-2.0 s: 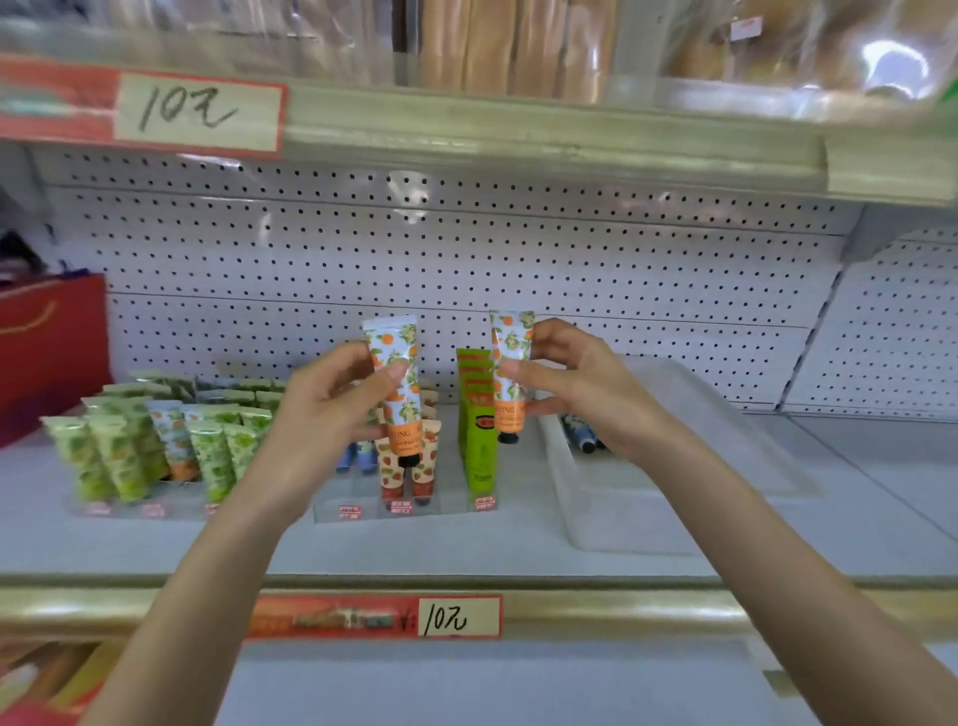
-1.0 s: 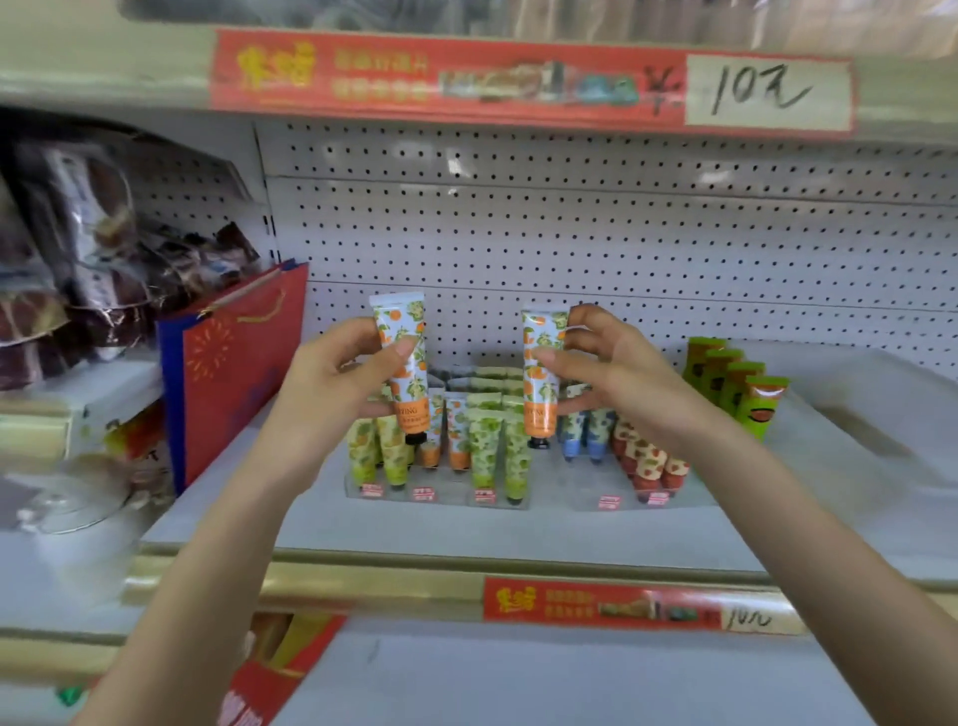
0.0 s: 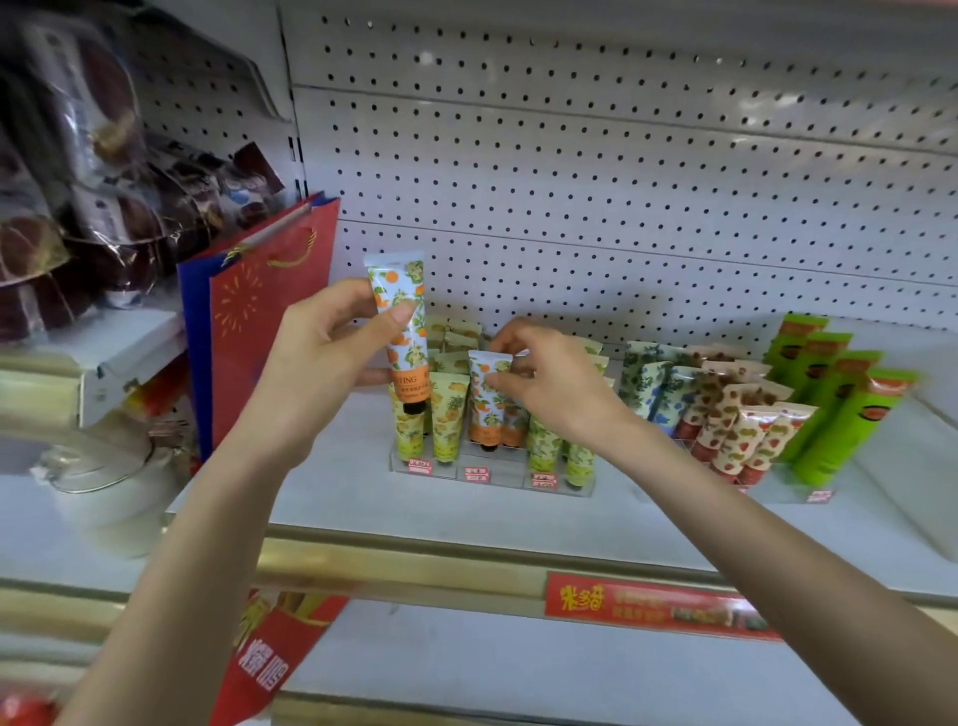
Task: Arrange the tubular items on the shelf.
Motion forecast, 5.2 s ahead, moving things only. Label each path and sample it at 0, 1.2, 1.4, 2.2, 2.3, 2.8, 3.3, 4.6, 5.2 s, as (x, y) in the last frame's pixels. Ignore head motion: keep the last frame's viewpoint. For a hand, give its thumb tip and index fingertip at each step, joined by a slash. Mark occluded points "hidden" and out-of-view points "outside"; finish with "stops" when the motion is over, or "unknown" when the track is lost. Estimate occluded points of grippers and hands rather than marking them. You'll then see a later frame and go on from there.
orange-print hand cream tube: (488, 398) (478, 418) (484, 417) (481, 421) (481, 421) hidden hidden (478, 424) hidden
orange-print hand cream tube: (404, 335) (389, 343) (397, 345) (425, 360) (431, 362) (493, 390) (505, 402) (516, 428) hidden
left hand: (404, 303)/(415, 299) (392, 313)/(402, 309) (398, 318)/(408, 312) (428, 330)/(436, 325) (435, 334)/(442, 327) (504, 367)/(511, 361) (518, 381)/(522, 370) (462, 492)/(455, 442) (593, 433)/(591, 369)
right hand: (488, 368)/(486, 350) (498, 379)/(487, 372) (515, 382)/(497, 373) (512, 377)/(495, 375) (507, 375)/(493, 372) (512, 301)/(499, 316) (500, 359)/(503, 346) (505, 402)/(509, 386) (693, 444)/(686, 374)

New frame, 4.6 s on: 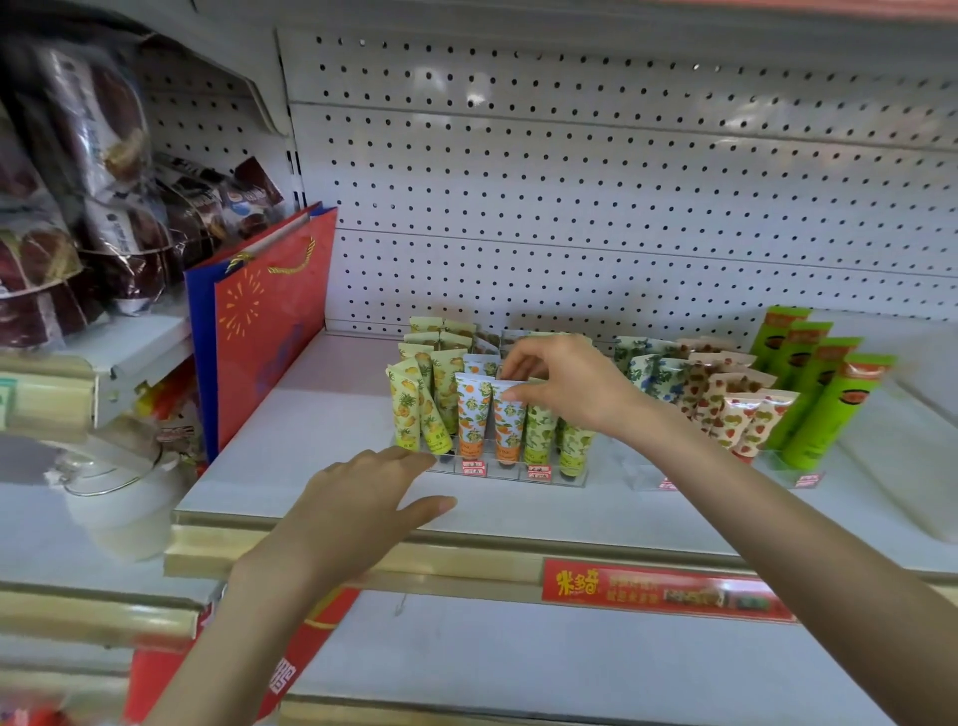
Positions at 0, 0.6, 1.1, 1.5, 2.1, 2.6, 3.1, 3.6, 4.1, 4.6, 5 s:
blueberry-print hand cream tube: hidden hidden hidden outside outside (916, 408) outside outside outside outside outside
blueberry-print hand cream tube: hidden hidden hidden (892, 399) (892, 399) (892, 399) (892, 399) (892, 399) (916, 410) outside outside
left hand: (458, 481)/(451, 435) (578, 417)/(576, 359) (931, 382)/(820, 316) outside outside outside/(951, 336) outside/(919, 289) outside/(947, 275) outside outside outside
right hand: (498, 395)/(501, 380) (675, 427)/(669, 363) outside outside outside/(939, 357) (895, 404)/(896, 408) (934, 328)/(931, 312) (896, 345)/(880, 347) (893, 415)/(914, 417) outside outside

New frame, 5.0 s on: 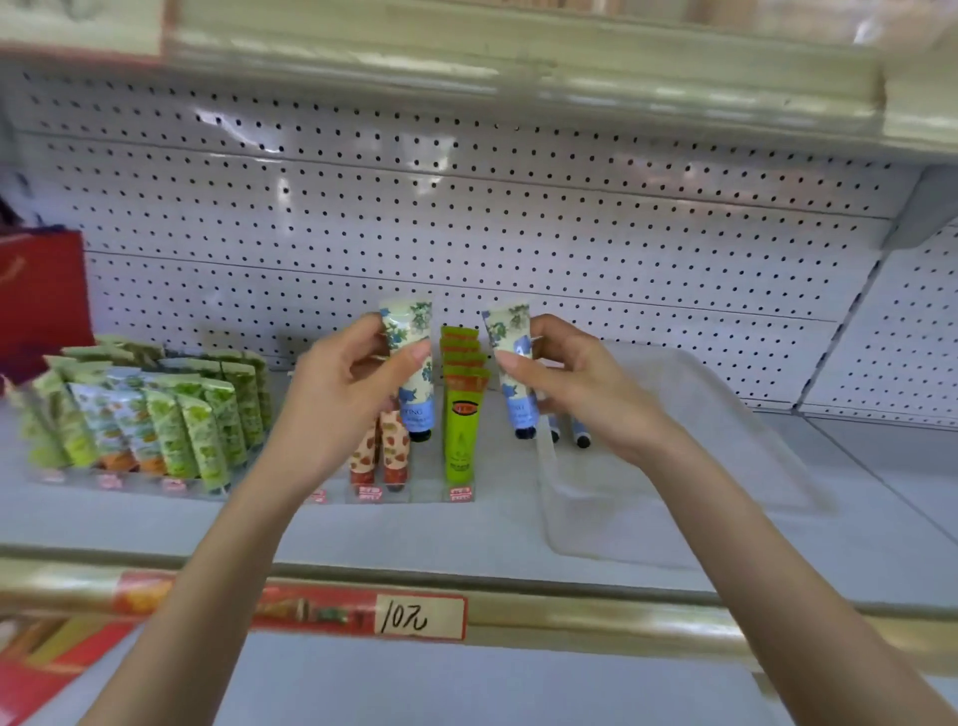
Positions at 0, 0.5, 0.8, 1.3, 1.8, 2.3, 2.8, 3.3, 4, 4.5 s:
blueberry-print hand cream tube: (412, 370) (185, 422) (61, 406) (89, 376) (142, 370) (165, 378) (159, 399) (207, 424) (230, 424) (314, 400)
blueberry-print hand cream tube: (515, 370) (399, 406) (263, 393) (271, 402) (293, 415) (293, 428) stops
left hand: (422, 342)/(433, 326) (202, 382)/(203, 379) (85, 366)/(76, 382) (99, 344)/(112, 351) (165, 341)/(160, 345) (180, 351)/(172, 364) (169, 366)/(165, 386) (221, 409)/(243, 398) (218, 408)/(244, 392) (229, 480)/(245, 462)
right hand: (499, 357)/(506, 356) (381, 381)/(393, 365) (240, 373)/(275, 365) (252, 389)/(267, 359) (276, 404)/(286, 383) (275, 413)/(287, 392) (268, 385)/(273, 367) (201, 375)/(191, 354) (224, 403)/(223, 383) (302, 382)/(297, 363)

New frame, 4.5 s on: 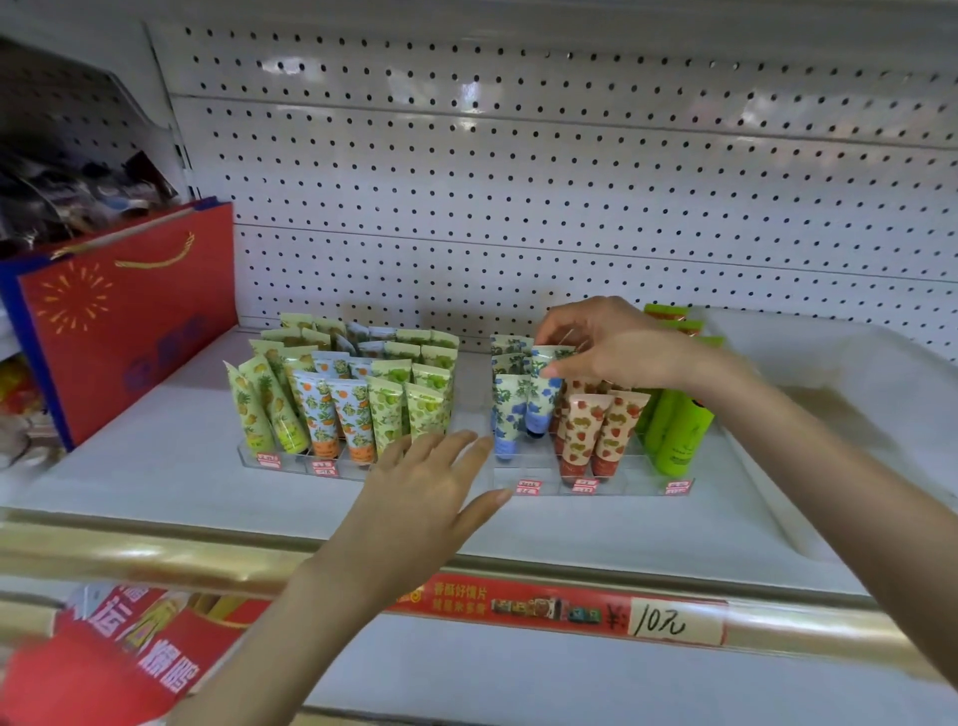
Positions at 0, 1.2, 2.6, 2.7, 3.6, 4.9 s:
blueberry-print hand cream tube: (545, 389) (542, 416) hidden hidden (548, 408) (548, 408)
blueberry-print hand cream tube: hidden hidden (803, 415) (803, 415) (800, 404) (889, 296)
left hand: (504, 481)/(482, 455) (505, 505)/(481, 470) (809, 401)/(737, 323) (861, 404)/(766, 328) (863, 381)/(801, 373) (850, 283)/(865, 277)
right hand: (539, 371)/(532, 350) (540, 385)/(533, 375) outside outside (775, 401)/(810, 405) (774, 367)/(758, 358)

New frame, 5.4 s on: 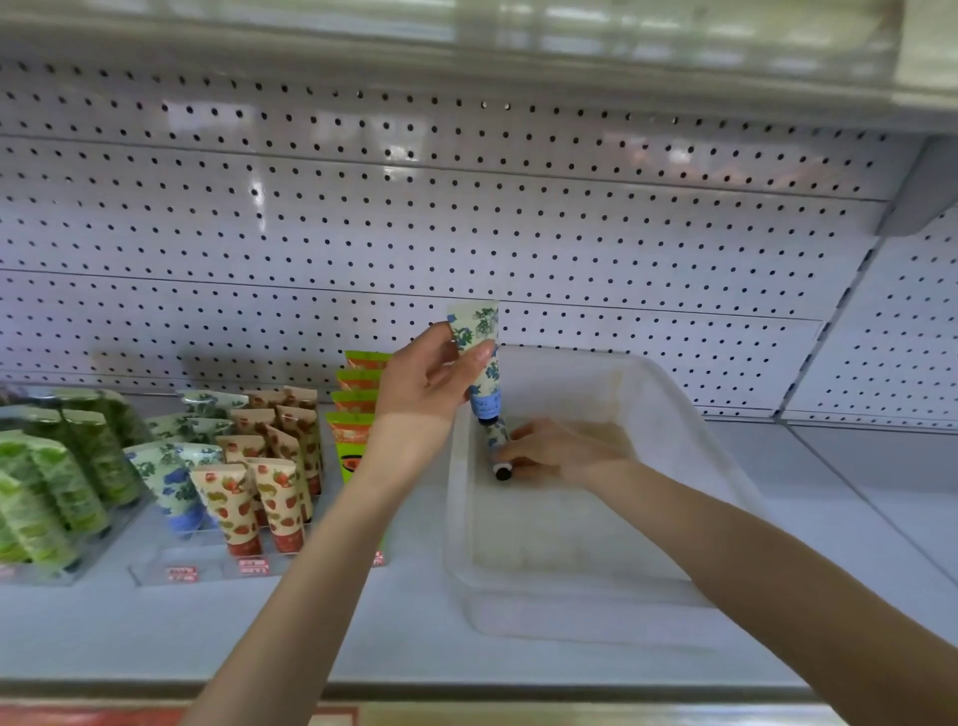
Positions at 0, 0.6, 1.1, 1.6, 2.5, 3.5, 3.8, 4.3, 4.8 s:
blueberry-print hand cream tube: (479, 362) (489, 310) (254, 451) outside outside (62, 533) (81, 525) (64, 529) (51, 533)
blueberry-print hand cream tube: (498, 448) (575, 345) (507, 430) (175, 434) (105, 414) (94, 451) (89, 471) (112, 514) (134, 527)
left hand: (484, 345)/(492, 336) (483, 274)/(493, 276) (272, 377)/(296, 365) outside (85, 485)/(51, 493) (141, 503)/(107, 508) (134, 495)/(139, 479) (125, 491)/(126, 476) (111, 477)/(119, 474)
right hand: (491, 459)/(497, 453) (562, 343)/(552, 344) (500, 384)/(479, 384) (166, 385)/(213, 377) (145, 373)/(153, 353) (139, 406)/(140, 393) (123, 431)/(129, 414) (130, 485)/(145, 463) (149, 488)/(170, 462)

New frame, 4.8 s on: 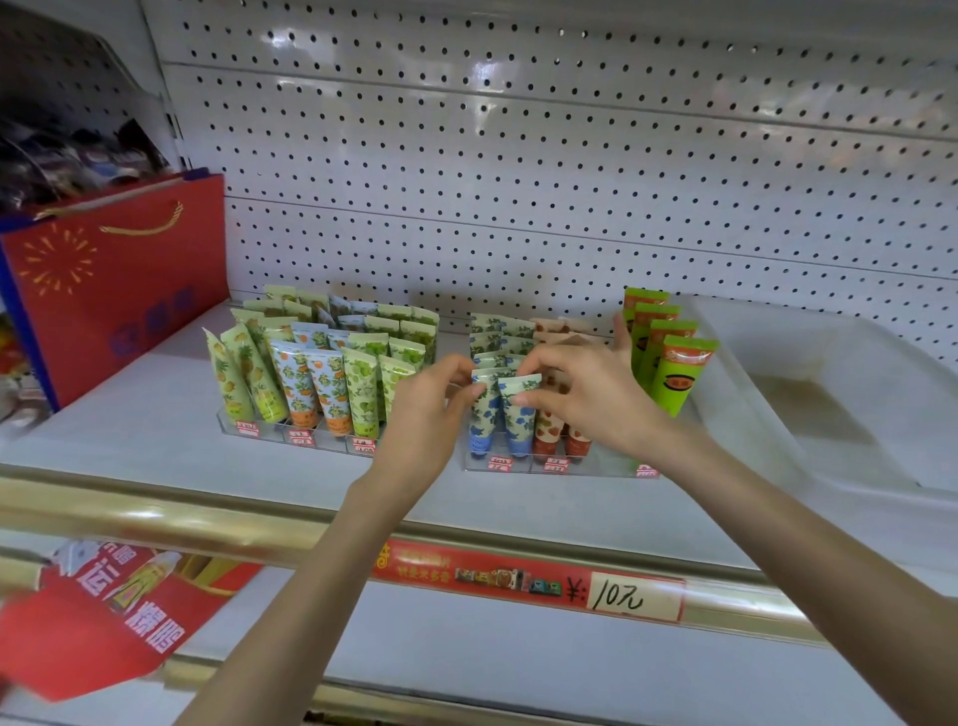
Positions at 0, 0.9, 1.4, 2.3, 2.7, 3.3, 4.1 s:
left hand: (479, 376)/(477, 376) (461, 365)/(467, 374) (465, 356)/(472, 360) (453, 353)/(452, 311) (543, 348)/(549, 318) (575, 365)/(569, 356) (564, 358)/(563, 355)
right hand: (513, 388)/(519, 369) (518, 366)/(524, 369) (529, 345)/(526, 337) (541, 355)/(546, 319) (581, 375)/(576, 334) (604, 373)/(604, 368) (622, 379)/(614, 388)

